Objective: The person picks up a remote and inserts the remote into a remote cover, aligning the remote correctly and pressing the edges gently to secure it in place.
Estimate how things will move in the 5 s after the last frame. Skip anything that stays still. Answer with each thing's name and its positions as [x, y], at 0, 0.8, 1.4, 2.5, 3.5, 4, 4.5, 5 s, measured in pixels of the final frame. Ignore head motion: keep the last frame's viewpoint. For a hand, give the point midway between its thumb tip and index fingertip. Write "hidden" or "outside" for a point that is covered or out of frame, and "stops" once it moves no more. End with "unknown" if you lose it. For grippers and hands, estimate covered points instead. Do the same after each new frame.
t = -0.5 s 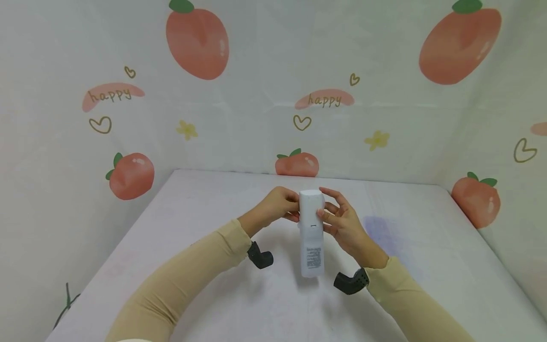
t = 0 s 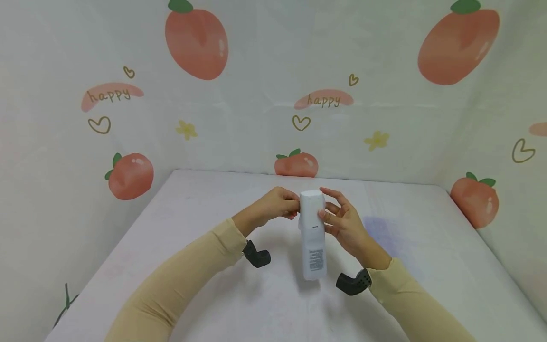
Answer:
white remote control: [313, 235] [313, 240] [304, 235] [307, 232] [305, 237] [306, 244] [309, 238] [309, 237]
clear silicone remote cover: [313, 238] [313, 243] [303, 238] [307, 236] [304, 241] [305, 247] [309, 241] [309, 239]
right hand: [317, 201] [317, 208] [317, 208] [322, 201] [317, 207] [323, 210] [322, 202] [316, 214]

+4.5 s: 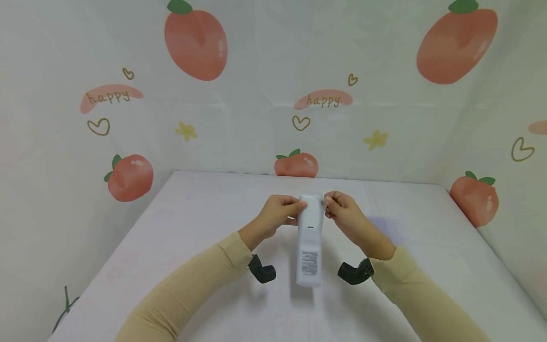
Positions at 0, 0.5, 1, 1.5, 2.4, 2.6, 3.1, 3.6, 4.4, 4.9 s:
white remote control: [310, 238] [310, 237] [308, 234] [307, 234] [311, 226] [309, 225] [310, 217] [305, 223] [306, 221] [305, 227]
clear silicone remote cover: [310, 241] [310, 239] [308, 236] [307, 236] [311, 228] [309, 226] [310, 218] [305, 223] [306, 221] [305, 227]
left hand: [304, 207] [303, 207] [304, 207] [302, 210] [304, 230] [302, 229] [300, 228] [295, 217] [296, 208] [296, 215]
right hand: [322, 202] [317, 214] [311, 215] [310, 215] [318, 206] [323, 202] [320, 211] [308, 219] [312, 214] [310, 222]

